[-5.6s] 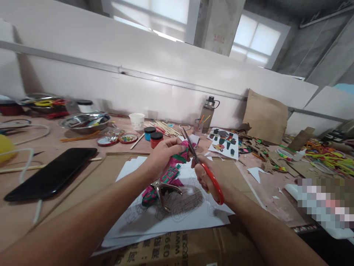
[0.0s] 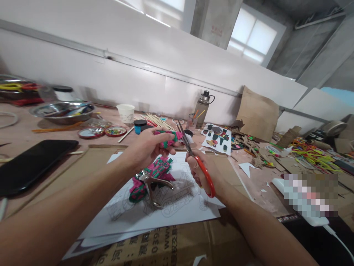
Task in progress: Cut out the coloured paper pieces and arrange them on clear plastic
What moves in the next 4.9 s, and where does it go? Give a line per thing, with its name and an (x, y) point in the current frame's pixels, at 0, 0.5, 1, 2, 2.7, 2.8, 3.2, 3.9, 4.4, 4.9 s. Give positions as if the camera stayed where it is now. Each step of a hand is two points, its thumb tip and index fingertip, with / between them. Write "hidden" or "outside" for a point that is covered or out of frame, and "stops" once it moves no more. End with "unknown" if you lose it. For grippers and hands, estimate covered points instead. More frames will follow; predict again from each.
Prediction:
scissors with red and yellow handles: (196, 159) (195, 159) (197, 161) (201, 166) (201, 166) (201, 166) (201, 166) (192, 161) (192, 166) (200, 152)
long pink and green paper cutout: (170, 138) (166, 134) (166, 140) (159, 167) (157, 170) (157, 170) (157, 170) (157, 170) (157, 170) hidden
small pink paper piece with white margin: hidden hidden hidden (172, 163) (174, 161) (168, 149) (163, 141) (169, 141) (171, 142) (180, 162)
metal hole punch pliers: (151, 184) (151, 184) (151, 184) (151, 184) (151, 184) (151, 184) (150, 183) (162, 176) stops
left hand: (178, 137)/(174, 139) (175, 135)/(169, 138) (172, 142)/(165, 141) (162, 173)/(157, 167) (174, 161)/(167, 162) (171, 156)/(165, 156) (167, 140)/(158, 143) (172, 142)/(167, 141) (175, 144)/(168, 144) (185, 161)/(181, 165)

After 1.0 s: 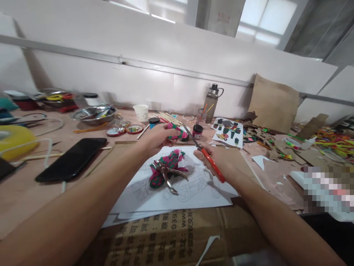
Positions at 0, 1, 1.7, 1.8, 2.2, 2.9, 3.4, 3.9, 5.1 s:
scissors with red and yellow handles: (207, 152) (211, 156) (211, 156) (211, 156) (211, 156) (202, 153) (202, 157) (208, 142) (210, 147)
long pink and green paper cutout: (177, 133) (172, 158) (172, 161) (172, 161) (172, 161) (172, 161) (172, 161) hidden hidden
small pink paper piece with white margin: hidden (184, 155) (186, 153) (179, 142) (175, 135) (180, 134) (182, 136) (191, 154) (177, 124)
metal hole punch pliers: (167, 174) (167, 174) (167, 174) (167, 174) (166, 172) (176, 165) stops
left hand: (183, 135)/(177, 135) (176, 164)/(171, 159) (186, 153)/(179, 154) (183, 148)/(177, 149) (179, 134)/(171, 136) (183, 135)/(178, 135) (185, 137)/(180, 138) (196, 153)/(192, 156) (185, 126)/(181, 126)

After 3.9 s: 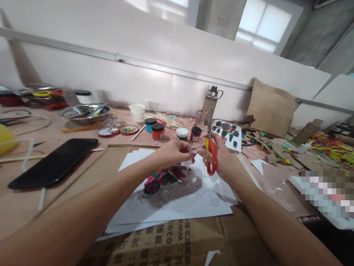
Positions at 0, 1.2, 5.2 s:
scissors with red and yellow handles: (210, 146) (212, 152) (206, 156)
small pink paper piece with white margin: (190, 157) (176, 126) (181, 129)
left hand: (195, 157)/(191, 160) (184, 128)/(180, 129) (192, 132)/(185, 134)
right hand: (195, 150)/(203, 139) (195, 155)/(198, 145) (193, 154)/(195, 163)

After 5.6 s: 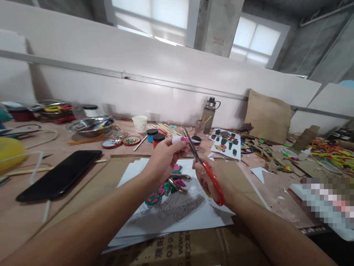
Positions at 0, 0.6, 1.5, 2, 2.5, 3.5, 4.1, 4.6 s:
left hand: (191, 142)/(185, 144) (186, 144)/(180, 143) (186, 148)/(182, 146) stops

